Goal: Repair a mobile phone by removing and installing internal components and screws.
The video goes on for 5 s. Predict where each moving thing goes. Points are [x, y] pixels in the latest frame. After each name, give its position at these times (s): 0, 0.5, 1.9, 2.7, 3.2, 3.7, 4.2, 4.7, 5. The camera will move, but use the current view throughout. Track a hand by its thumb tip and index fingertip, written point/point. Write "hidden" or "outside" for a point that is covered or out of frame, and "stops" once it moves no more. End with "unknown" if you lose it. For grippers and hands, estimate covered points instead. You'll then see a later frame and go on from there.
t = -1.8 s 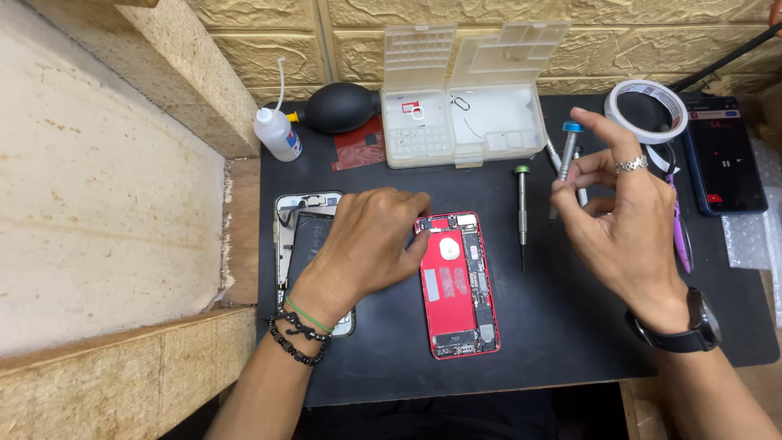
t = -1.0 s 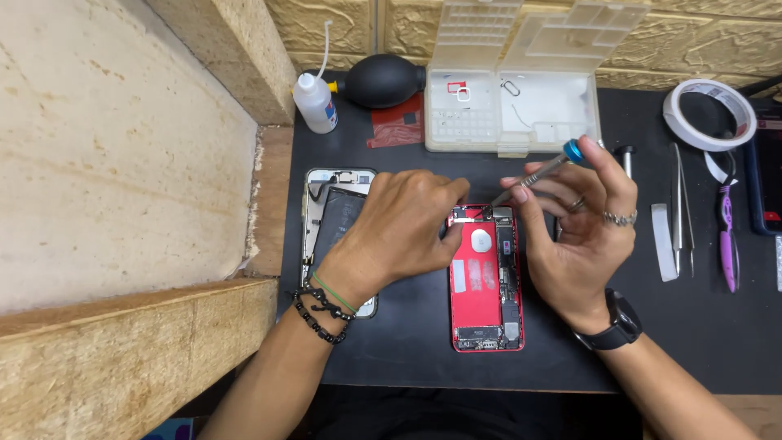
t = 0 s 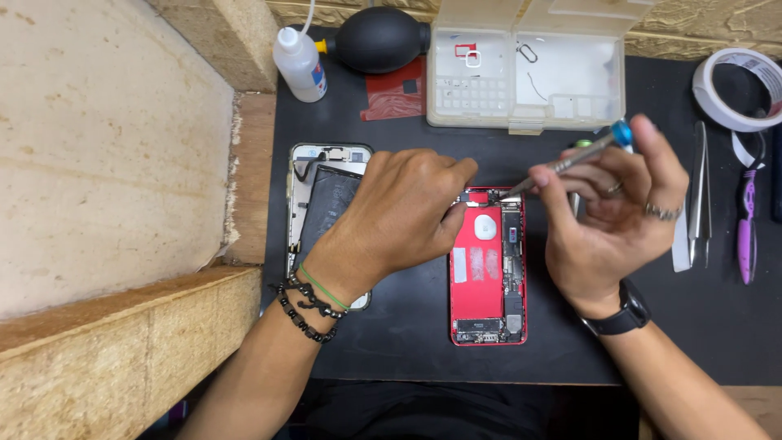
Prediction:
blue-capped precision screwdriver: [562, 165] [552, 165] [540, 174] [513, 189] [528, 181] [532, 181] stops
right hand: [538, 164]/[642, 122] [536, 170]/[620, 129] [521, 180]/[598, 147] [496, 195]/[541, 184] [503, 194]/[566, 170] [506, 192]/[569, 167] [512, 196]/[571, 175] [500, 201]/[580, 170] [517, 199]/[585, 173]

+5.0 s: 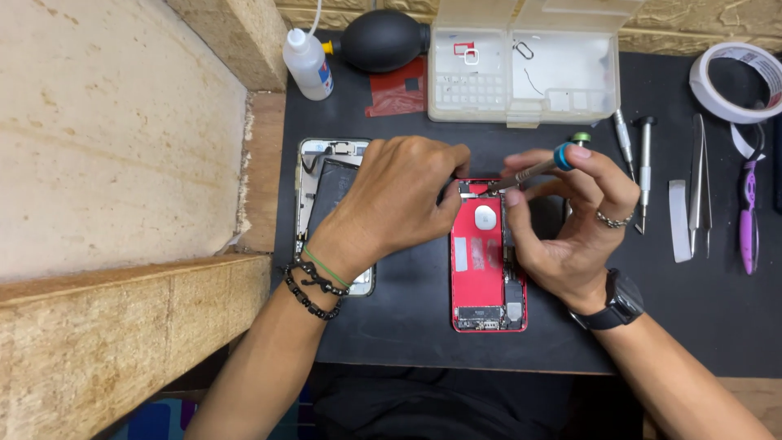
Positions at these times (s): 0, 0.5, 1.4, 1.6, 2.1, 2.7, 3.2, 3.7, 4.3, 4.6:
blue-capped precision screwdriver: [528, 175] [532, 173] [537, 169] [535, 172] [544, 169] [560, 159] [563, 159] [587, 144] [585, 143] [592, 137]
left hand: [441, 190]/[445, 184] [446, 189]/[446, 184] [448, 189]/[444, 188] [446, 190]/[445, 189] [442, 189]/[443, 188] [477, 201]/[467, 188] [470, 197]/[463, 184] [460, 179]/[450, 172] [448, 167]/[434, 171] [441, 166]/[433, 169]
right hand: [513, 188]/[574, 159] [505, 187]/[577, 160] [511, 185]/[584, 152] [513, 185]/[586, 152] [520, 181]/[597, 149] [532, 169]/[636, 135] [533, 167]/[641, 134] [555, 153]/[667, 121] [555, 153]/[667, 118] [568, 146]/[688, 109]

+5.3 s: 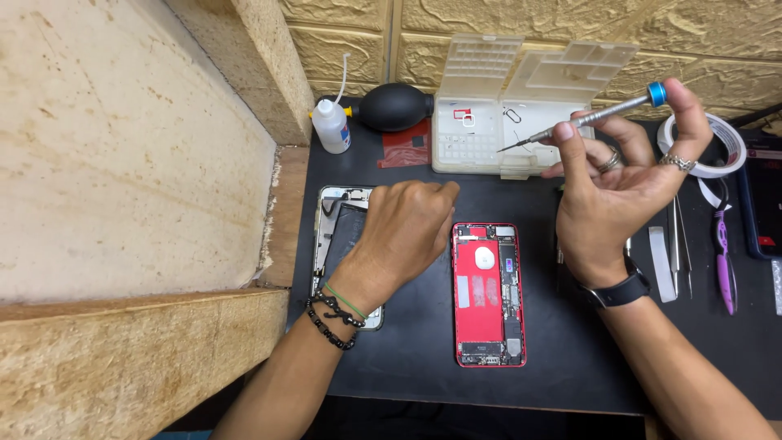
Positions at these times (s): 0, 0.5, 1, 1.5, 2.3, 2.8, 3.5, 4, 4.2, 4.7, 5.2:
blue-capped precision screwdriver: [584, 121] [559, 97] [555, 103] [552, 103] [543, 105] [538, 107] [533, 111] stops
left hand: [439, 205]/[433, 215] [440, 206]/[434, 209] [438, 206]/[433, 210] [439, 203]/[430, 214] [438, 204]/[430, 216] [442, 201]/[432, 213] [448, 188]/[444, 182] [453, 190]/[465, 153] [448, 181]/[462, 145] [440, 171]/[456, 149] [441, 168]/[459, 151]
right hand: [565, 121]/[672, 91] [540, 98]/[636, 64] [538, 104]/[630, 73] [535, 104]/[626, 72] [524, 108]/[611, 76] [515, 116]/[598, 80] [514, 119]/[591, 82] stops

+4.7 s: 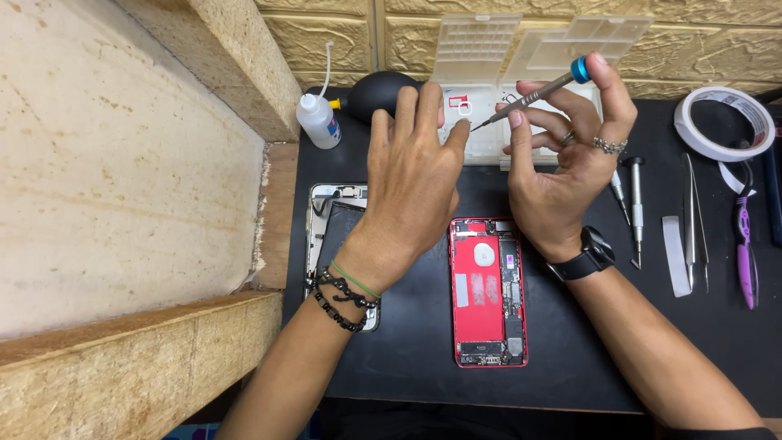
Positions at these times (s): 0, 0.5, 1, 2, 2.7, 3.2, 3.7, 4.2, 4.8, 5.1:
blue-capped precision screwdriver: [529, 99] [528, 100] [531, 99] [537, 102] [529, 176] [509, 227] [497, 224] [496, 224] [480, 236] [487, 227]
left hand: [432, 167]/[448, 143] [433, 164]/[452, 145] [433, 162]/[445, 149] [432, 161]/[449, 149] [423, 189]/[433, 184] [422, 226]/[430, 226] [431, 227]/[431, 228] [433, 229]/[430, 228] [437, 222]/[429, 229] [429, 223]/[429, 228]
right hand: [517, 112]/[596, 66] [512, 113]/[593, 68] [516, 109]/[600, 65] [523, 113]/[612, 72] [509, 187]/[586, 135] [495, 236]/[559, 206] [483, 235]/[539, 210] [481, 235]/[539, 211] [463, 246]/[501, 235] [485, 237]/[518, 217]

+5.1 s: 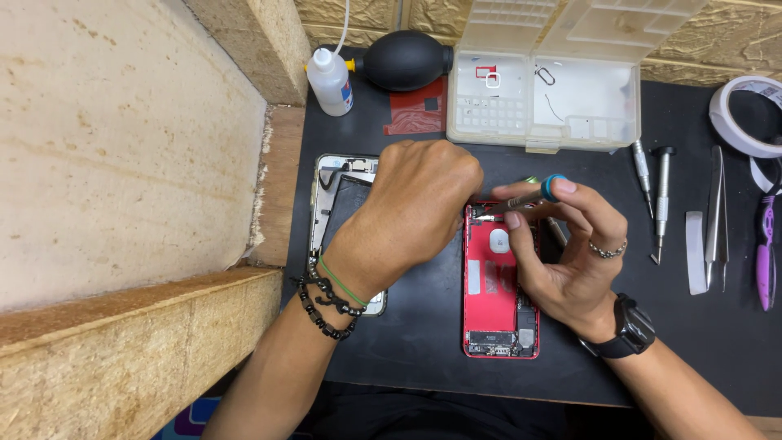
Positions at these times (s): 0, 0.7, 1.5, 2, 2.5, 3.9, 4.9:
blue-capped precision screwdriver: [518, 202] [523, 199] [525, 196] [539, 187] [594, 163] [583, 49] [579, 50]
left hand: [448, 196]/[447, 202] [445, 195]/[446, 203] [442, 198]/[449, 206] [444, 196]/[451, 205] [435, 197]/[445, 207] [472, 134]/[495, 99] [477, 132]/[489, 106]
right hand: [513, 213]/[559, 191] [513, 217]/[565, 183] [502, 212]/[575, 185] [514, 201]/[593, 167] [560, 176]/[680, 134] [552, 62]/outside [549, 57]/outside

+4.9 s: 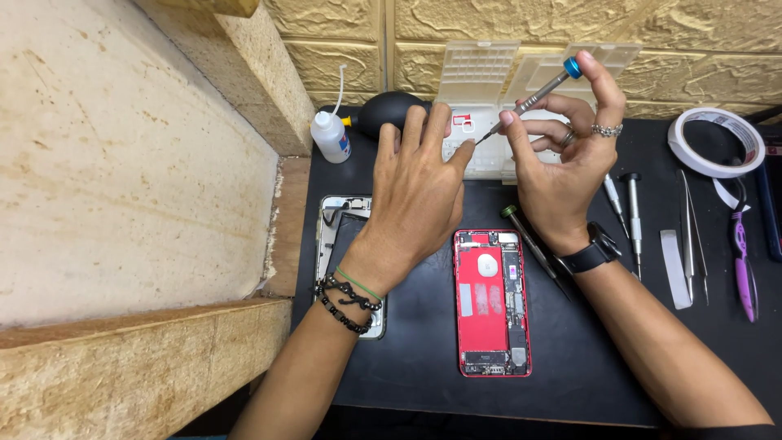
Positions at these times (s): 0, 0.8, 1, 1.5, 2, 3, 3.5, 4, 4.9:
blue-capped precision screwdriver: [527, 104] [535, 110] [534, 109] [578, 119] [637, 221] [599, 232] stops
small silver metal bracket: [470, 244] [470, 244] [470, 244] [470, 244] hidden hidden hidden [490, 177] hidden
left hand: [452, 172]/[460, 151] [448, 176]/[465, 150] [448, 179]/[463, 154] [456, 237]/[458, 229] [454, 238]/[448, 252] [472, 244]/[460, 245] [477, 240]/[460, 244] [488, 175]/[484, 176] [485, 113]/[495, 113]
right hand: [505, 110]/[582, 63] [514, 109]/[598, 72] [514, 107]/[596, 76] [567, 107]/[616, 108] [609, 213]/[720, 194] [575, 234]/[665, 219] [574, 232]/[663, 217] [573, 233]/[663, 219] [568, 236]/[658, 217]

